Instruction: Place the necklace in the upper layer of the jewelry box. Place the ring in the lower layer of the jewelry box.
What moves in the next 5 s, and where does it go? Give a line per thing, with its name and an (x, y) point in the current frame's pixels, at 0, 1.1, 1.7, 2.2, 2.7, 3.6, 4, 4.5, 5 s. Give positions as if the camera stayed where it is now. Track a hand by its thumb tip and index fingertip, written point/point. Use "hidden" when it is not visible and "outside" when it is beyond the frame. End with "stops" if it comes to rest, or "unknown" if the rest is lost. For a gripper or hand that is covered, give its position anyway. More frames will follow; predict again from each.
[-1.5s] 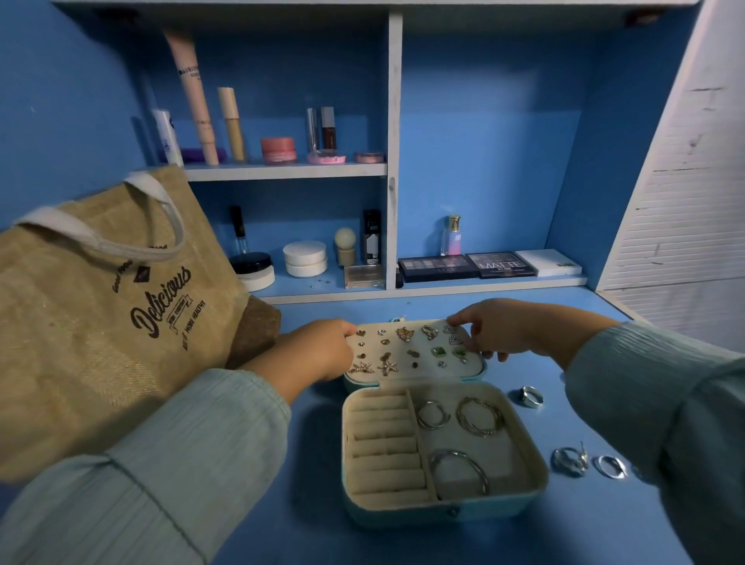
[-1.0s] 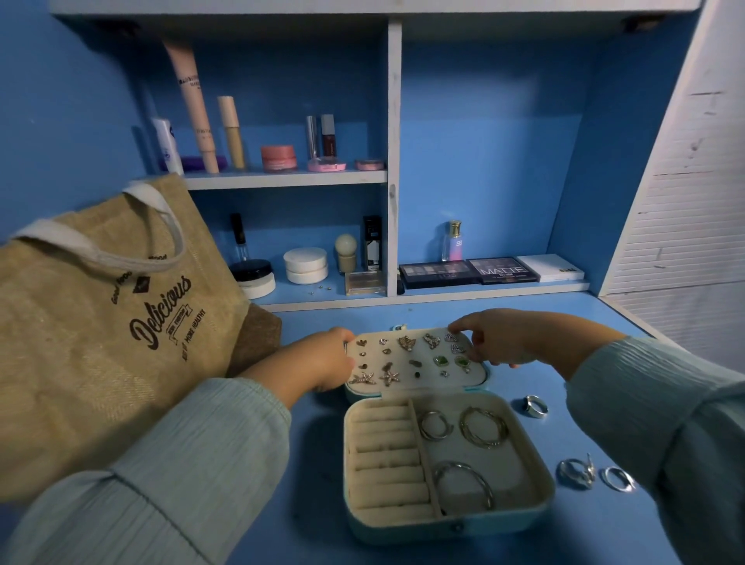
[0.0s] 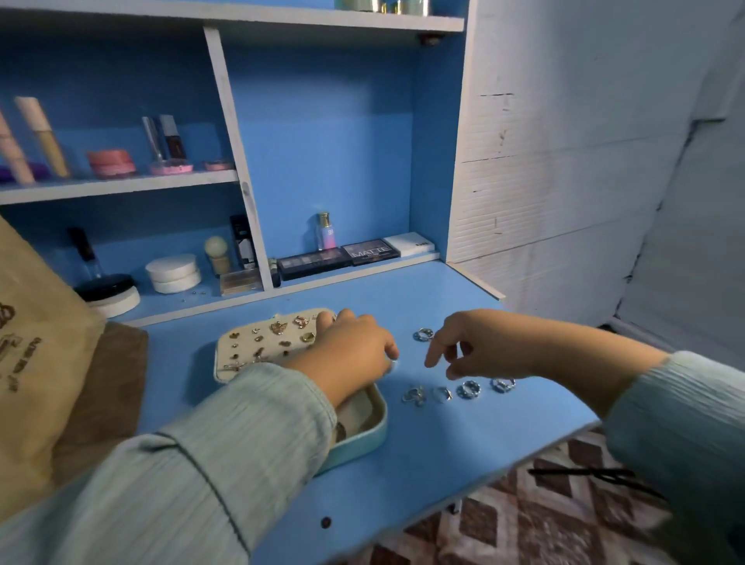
silver ring with black stone: hidden (279, 330) (225, 365) (238, 385) (237, 390) (233, 400) stops
ornate silver ring: (416, 396) (330, 341) (254, 357) (253, 384) (254, 392) (252, 395) (259, 392) stops
left hand: (396, 353)/(400, 351) (288, 331)/(284, 338) (233, 365)/(244, 353) (233, 377)/(249, 364) (236, 379)/(252, 361) (244, 384)/(243, 387) (233, 371)/(249, 370) (360, 361)/(362, 368) (453, 392)/(448, 377)
right hand: (440, 370)/(420, 363) (327, 339)/(331, 347) (258, 355)/(251, 354) (253, 388)/(257, 393) (248, 382)/(251, 388) (252, 385)/(251, 390) (263, 366)/(256, 371) (400, 362)/(406, 370) (521, 385)/(507, 373)

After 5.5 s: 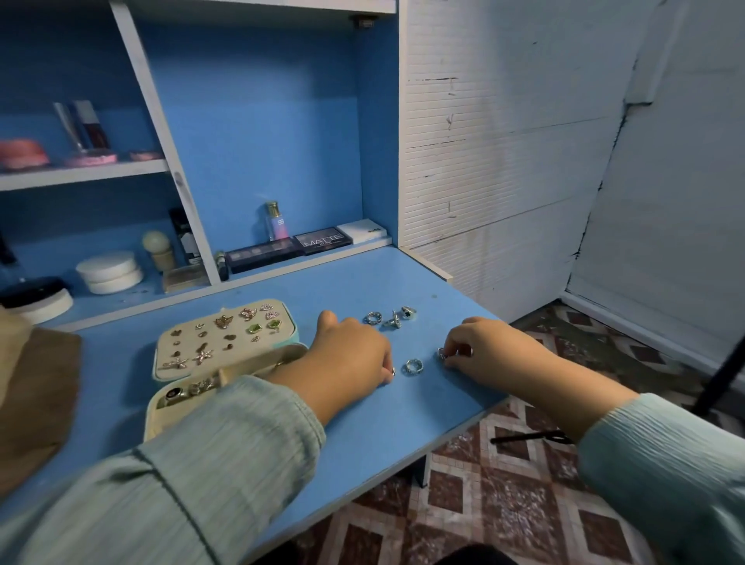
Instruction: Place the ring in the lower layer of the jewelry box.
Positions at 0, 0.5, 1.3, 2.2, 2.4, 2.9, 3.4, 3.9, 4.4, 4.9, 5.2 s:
thin silver ring: (442, 354) (439, 352) (429, 341) (334, 324) (275, 347) (197, 382) (191, 394) stops
small silver ring: (406, 313) (406, 313) hidden (304, 318) (240, 345) (176, 387) (177, 397) (174, 396) (179, 397) (165, 402) (171, 401)
left hand: (391, 358)/(386, 363) (396, 361)/(388, 364) (415, 307)/(411, 307) (304, 302)/(311, 311) (237, 328)/(249, 337) (165, 377)/(186, 365) (176, 387)/(195, 366) (173, 391)/(185, 374) (175, 401)/(184, 377) (173, 407)/(172, 389) (176, 407)/(177, 387)
right hand: (440, 354)/(441, 350) (438, 351)/(440, 350) (421, 345)/(434, 343) (332, 319)/(343, 326) (280, 339)/(279, 345) (199, 371)/(196, 369) (198, 390)/(182, 384) (207, 391)/(189, 386) stops

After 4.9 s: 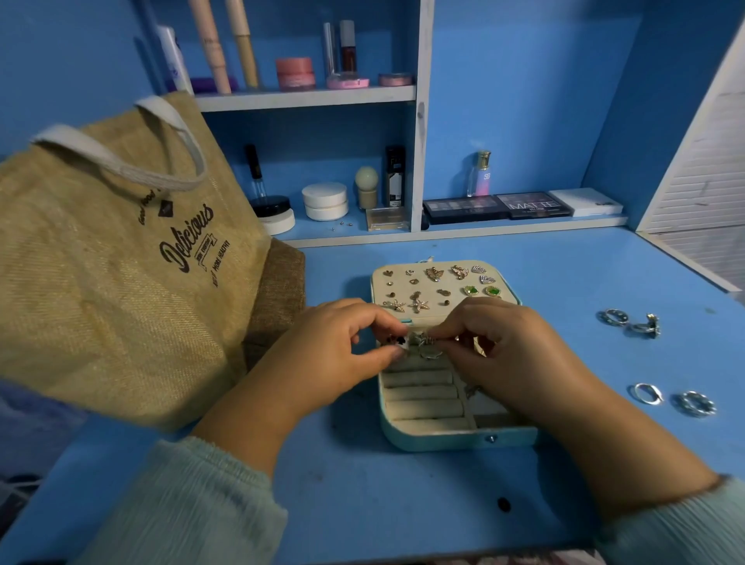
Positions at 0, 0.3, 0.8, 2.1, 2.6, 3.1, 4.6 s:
left hand: (406, 353)/(415, 336) (404, 352)/(414, 334) (404, 351)/(409, 332) (405, 348)/(412, 333) (410, 345)/(408, 345) (413, 343)/(397, 349) (412, 344)/(424, 325)
right hand: (440, 344)/(426, 339) (436, 341)/(425, 339) (429, 351)/(423, 350) stops

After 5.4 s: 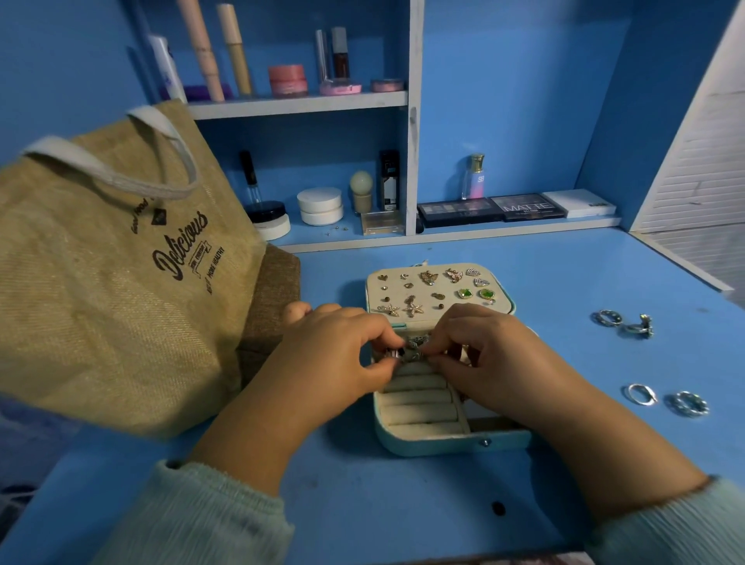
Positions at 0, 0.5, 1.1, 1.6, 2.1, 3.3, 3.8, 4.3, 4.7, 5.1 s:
silver openwork ring: (608, 318) (608, 318) (608, 318) (608, 318) (608, 318) (587, 300) (442, 331) (401, 362) (396, 380) (397, 384)
silver flower ring: (639, 327) (639, 327) (639, 327) (639, 327) (639, 327) (625, 310) (504, 343) (447, 359) (432, 380) (430, 385)
left hand: (406, 348)/(406, 337) (408, 352)/(403, 351) (401, 342)/(405, 352) (469, 311)/(461, 323) (585, 295)/(578, 298) (591, 292)/(584, 296) (443, 323)/(444, 330) (396, 359)/(403, 353) (394, 368)/(403, 363) (398, 372)/(408, 360)
right hand: (429, 359)/(422, 359) (427, 359)/(420, 359) (429, 351)/(416, 353) (501, 341)/(493, 346) (670, 328)/(659, 319) (632, 306)/(632, 310) (510, 320)/(519, 344) (461, 349)/(452, 365) (429, 358)/(435, 381) (419, 365)/(423, 378)

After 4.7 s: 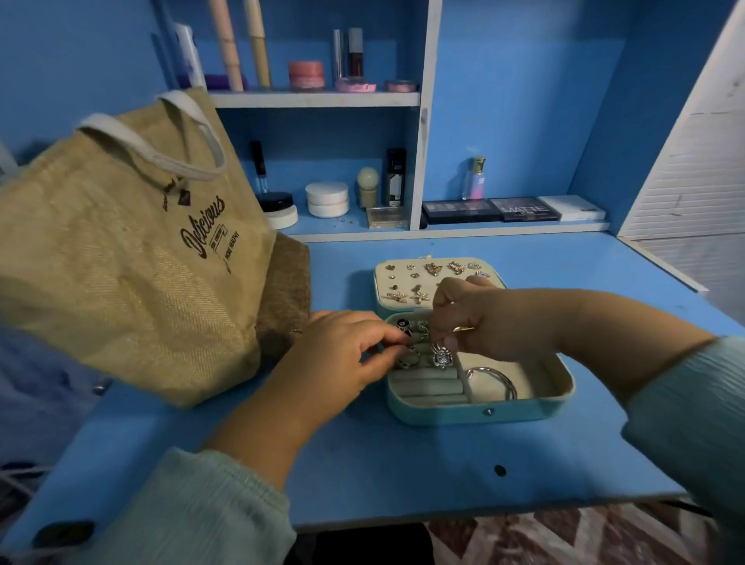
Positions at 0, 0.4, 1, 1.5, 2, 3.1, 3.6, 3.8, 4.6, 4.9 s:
plain silver band ring: (625, 377) (625, 377) (625, 377) (625, 377) (625, 377) (625, 377) (625, 377) (625, 377) (628, 369) (604, 347)
chunky patterned silver ring: (670, 385) (670, 385) (670, 385) (670, 385) (670, 385) (670, 385) (670, 385) (670, 385) (663, 376) (634, 346)
left hand: (408, 345)/(414, 342) (413, 347)/(419, 340) (415, 350)/(423, 342) (412, 349)/(421, 341) (415, 361)/(407, 367) (420, 336)/(414, 358) (604, 355)/(594, 362) (645, 365)/(634, 350) (621, 347)/(607, 356) (609, 317)/(596, 323)
right hand: (438, 339)/(445, 357) (429, 345)/(431, 357) (434, 350)/(413, 347) (430, 363)/(423, 355) (431, 363)/(427, 357) (460, 351)/(450, 353) (655, 370)/(659, 385) (716, 396)/(690, 378) (668, 380)/(657, 380) (635, 353)/(643, 358)

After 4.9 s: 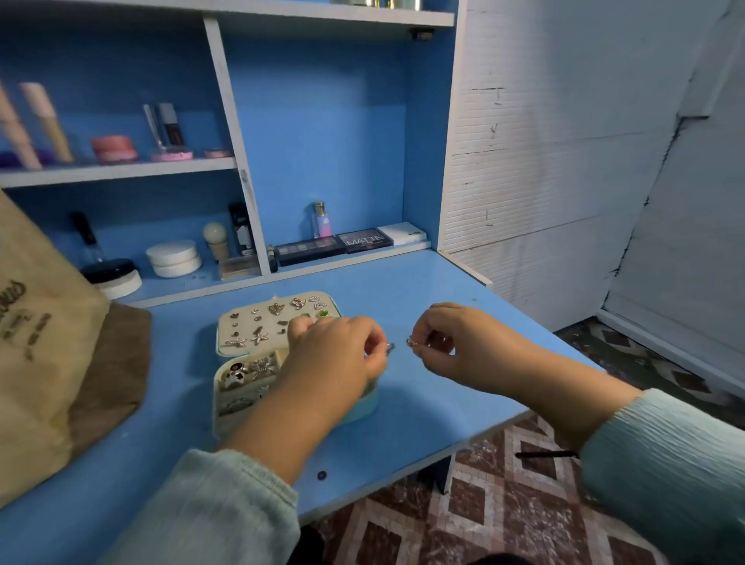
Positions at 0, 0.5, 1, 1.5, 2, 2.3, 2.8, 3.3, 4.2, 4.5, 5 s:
plain silver band ring: (389, 347) (253, 393) (233, 419) (239, 425) (242, 429) (239, 430) (242, 426) (243, 425) (247, 429) stops
chunky patterned silver ring: (411, 341) (298, 381) (264, 404) (265, 409) (265, 415) (266, 414) (271, 416) (274, 415) (274, 419) (268, 424) (268, 422)
left hand: (386, 323)/(385, 329) (251, 363)/(255, 367) (236, 390)/(241, 388) (233, 425)/(229, 428) (235, 432)/(234, 431) (234, 436)/(229, 437) (247, 405)/(254, 395) (251, 402)/(255, 393) (247, 410)/(232, 429) (252, 408)/(242, 420) (250, 406)/(249, 404)
right hand: (411, 346)/(416, 349) (297, 373)/(295, 377) (259, 399)/(260, 401) (259, 402)/(263, 409) (259, 411)/(262, 413) (265, 408)/(259, 411) (267, 411)/(261, 413) (267, 403)/(253, 400) (274, 408)/(258, 412) (269, 417)/(254, 422) (270, 414)/(257, 417)

